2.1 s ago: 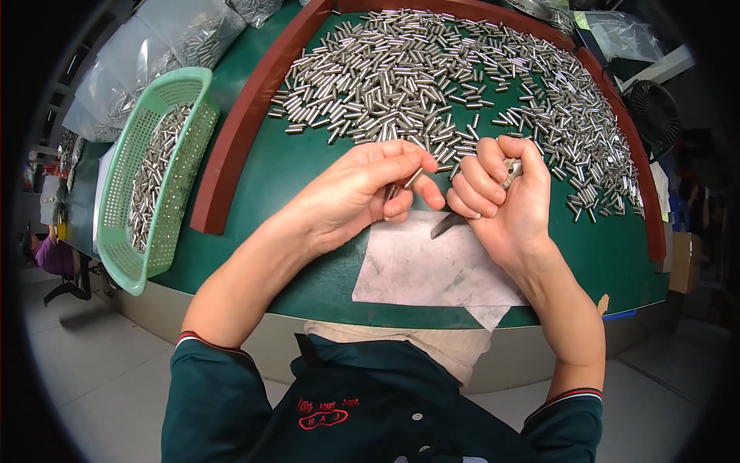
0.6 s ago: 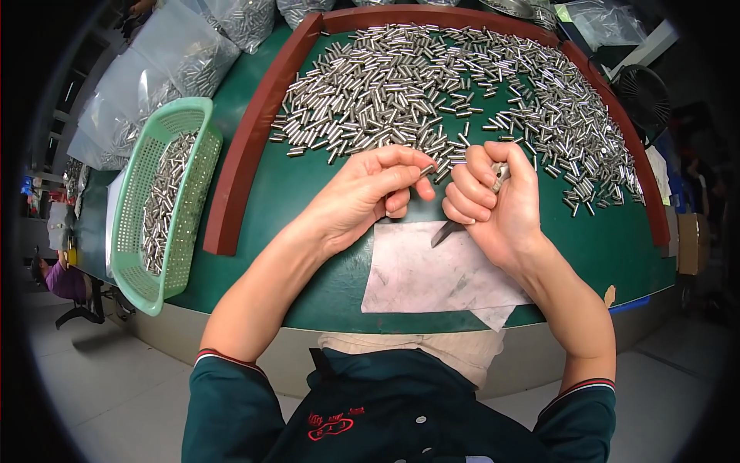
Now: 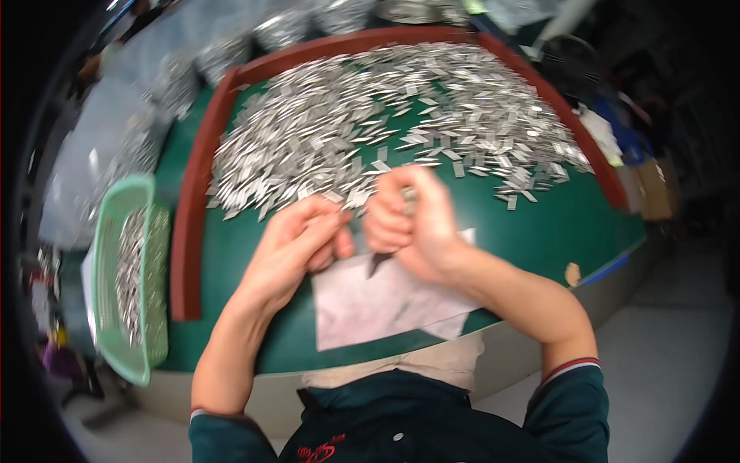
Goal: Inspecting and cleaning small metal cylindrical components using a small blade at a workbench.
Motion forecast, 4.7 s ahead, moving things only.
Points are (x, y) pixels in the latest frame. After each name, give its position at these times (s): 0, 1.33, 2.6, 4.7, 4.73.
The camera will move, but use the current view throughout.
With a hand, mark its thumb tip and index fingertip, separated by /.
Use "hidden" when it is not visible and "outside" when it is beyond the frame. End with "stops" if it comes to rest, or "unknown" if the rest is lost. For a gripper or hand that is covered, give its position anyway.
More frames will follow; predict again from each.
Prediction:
small metal cylinder: hidden hidden (353, 257) (307, 210) (308, 211)
left hand: (333, 217)/(344, 219) (334, 262)/(325, 264) (343, 261)/(338, 260) (298, 198)/(302, 219) (306, 207)/(306, 219)
right hand: (391, 170)/(400, 208) (369, 188)/(380, 229) unknown

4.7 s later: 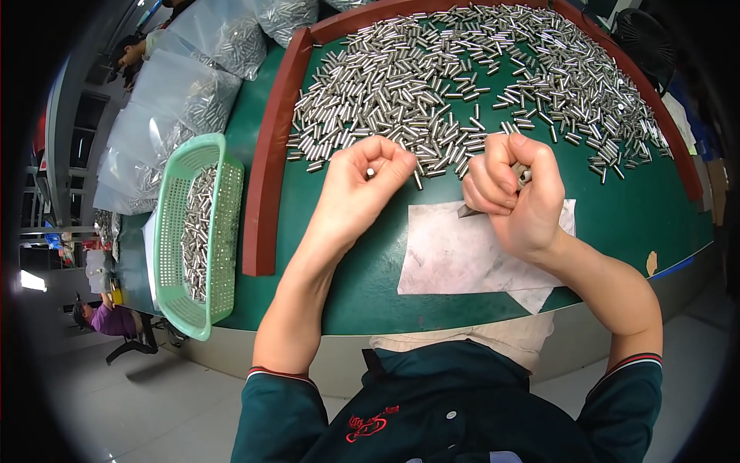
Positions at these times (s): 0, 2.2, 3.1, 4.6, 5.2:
small metal cylinder: (408, 163) hidden (450, 216) hidden (450, 224)

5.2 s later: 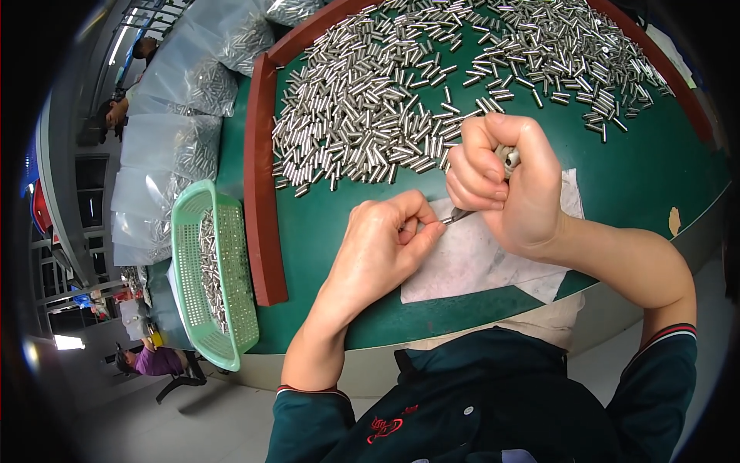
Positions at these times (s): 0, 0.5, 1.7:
small metal cylinder: (444, 221) (444, 221) (410, 192)
left hand: (430, 228)/(418, 231) (429, 229)/(419, 231) (397, 184)/(419, 178)

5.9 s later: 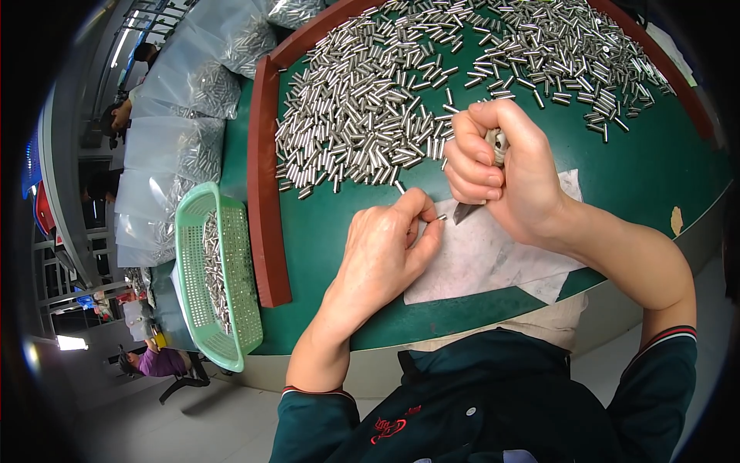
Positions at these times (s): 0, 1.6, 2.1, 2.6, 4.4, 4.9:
small metal cylinder: hidden (442, 220) (442, 221) (443, 221) (422, 188) (448, 218)

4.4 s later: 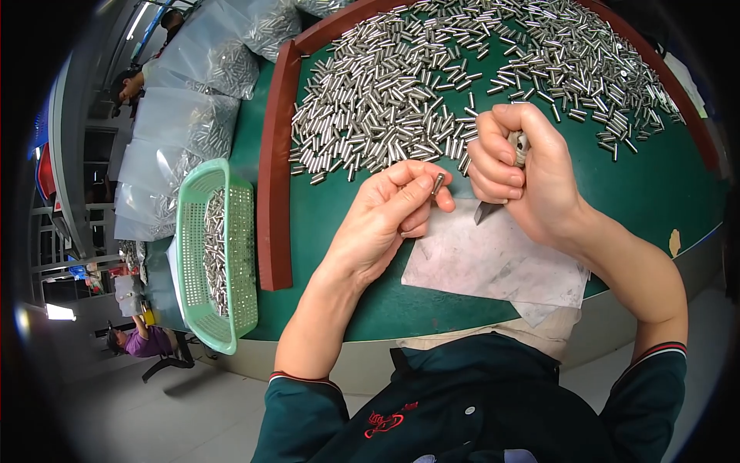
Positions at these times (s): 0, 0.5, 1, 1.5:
small metal cylinder: (437, 185) (457, 218) stops
left hand: (429, 178)/(444, 181) (449, 225)/(441, 216) (449, 224)/(438, 223) (447, 226)/(436, 227)

